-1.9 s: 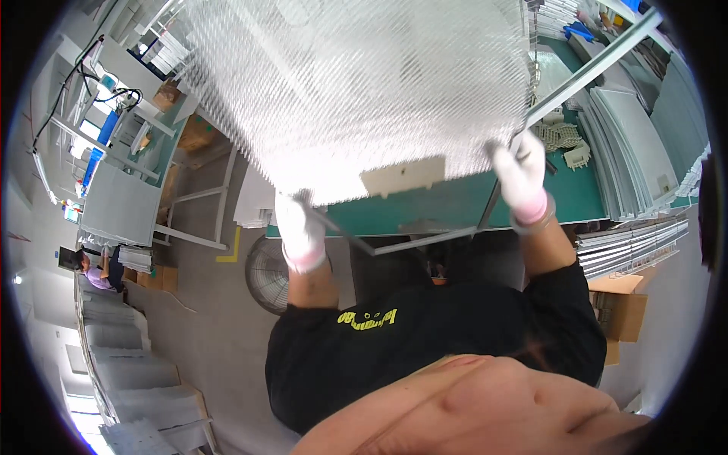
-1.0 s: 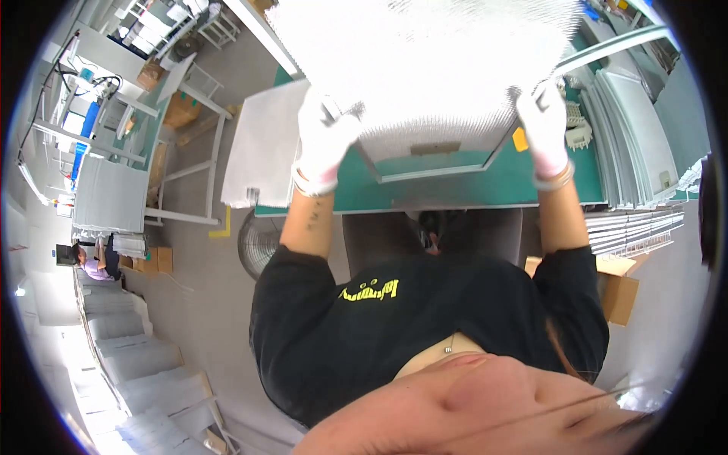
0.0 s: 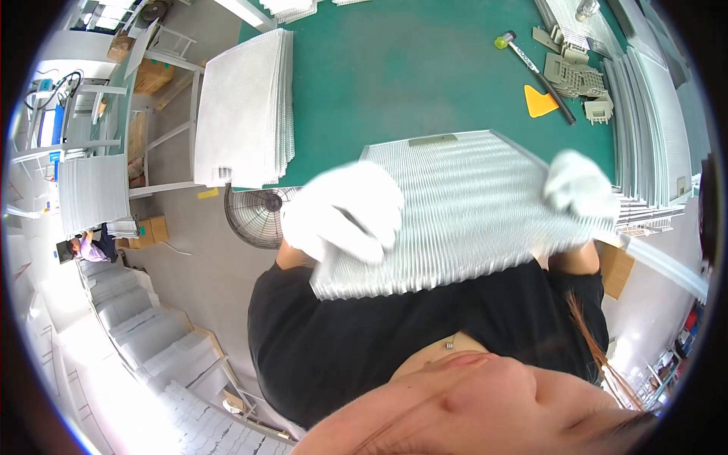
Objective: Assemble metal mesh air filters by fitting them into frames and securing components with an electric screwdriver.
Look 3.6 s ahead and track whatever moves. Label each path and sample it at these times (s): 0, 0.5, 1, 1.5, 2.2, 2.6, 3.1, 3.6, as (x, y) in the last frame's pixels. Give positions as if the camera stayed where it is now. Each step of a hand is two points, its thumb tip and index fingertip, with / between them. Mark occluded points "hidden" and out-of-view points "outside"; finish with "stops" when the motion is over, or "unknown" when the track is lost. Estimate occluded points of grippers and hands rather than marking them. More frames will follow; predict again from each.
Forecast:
silver metal mesh sheet with latch: (455, 205) (450, 218) (444, 99) (444, 99) (415, 104) (407, 88) (412, 96) (446, 47)
aluminium filter frame: (535, 159) (531, 174) (536, 110) (548, 112) (526, 129) (516, 130) (518, 127) (498, 27)
left hand: (329, 275)/(365, 251) (368, 171)/(376, 146) (329, 102)/(319, 85) (317, 75)/(307, 64) (324, 60)/(251, 53) (308, 51)/(268, 35) (306, 56)/(286, 38) (417, 27)/outside
right hand: (571, 213)/(567, 205) (565, 248)/(573, 227) (569, 75)/(651, 56) (579, 72)/(556, 36) (503, 61)/(453, 27) (505, 52)/(446, 11) (545, 43)/(509, 3) (541, 86)/(546, 78)

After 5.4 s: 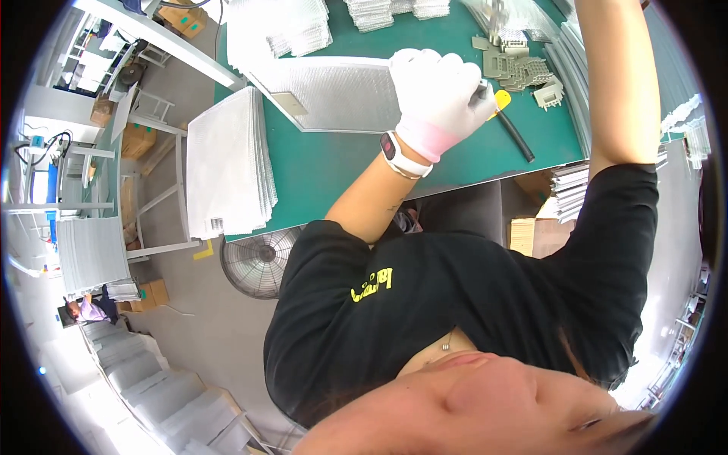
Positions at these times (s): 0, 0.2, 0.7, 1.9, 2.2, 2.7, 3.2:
silver metal mesh sheet with latch: (347, 96) (344, 93) (345, 90) (337, 88) (337, 102) (371, 170) (455, 218)
aluminium filter frame: (341, 60) (339, 56) (343, 54) (325, 56) (329, 73) (419, 137) (461, 189)
electric screwdriver with screw feeder: hidden hidden (490, 4) (522, 77) (481, 14) outside (491, 30)
left hand: (484, 89)/(469, 92) (484, 78)/(467, 78) (482, 81)/(474, 80) (468, 97)/(459, 87) (470, 109)/(464, 99) (374, 252)/(377, 246) (434, 195)/(420, 184)

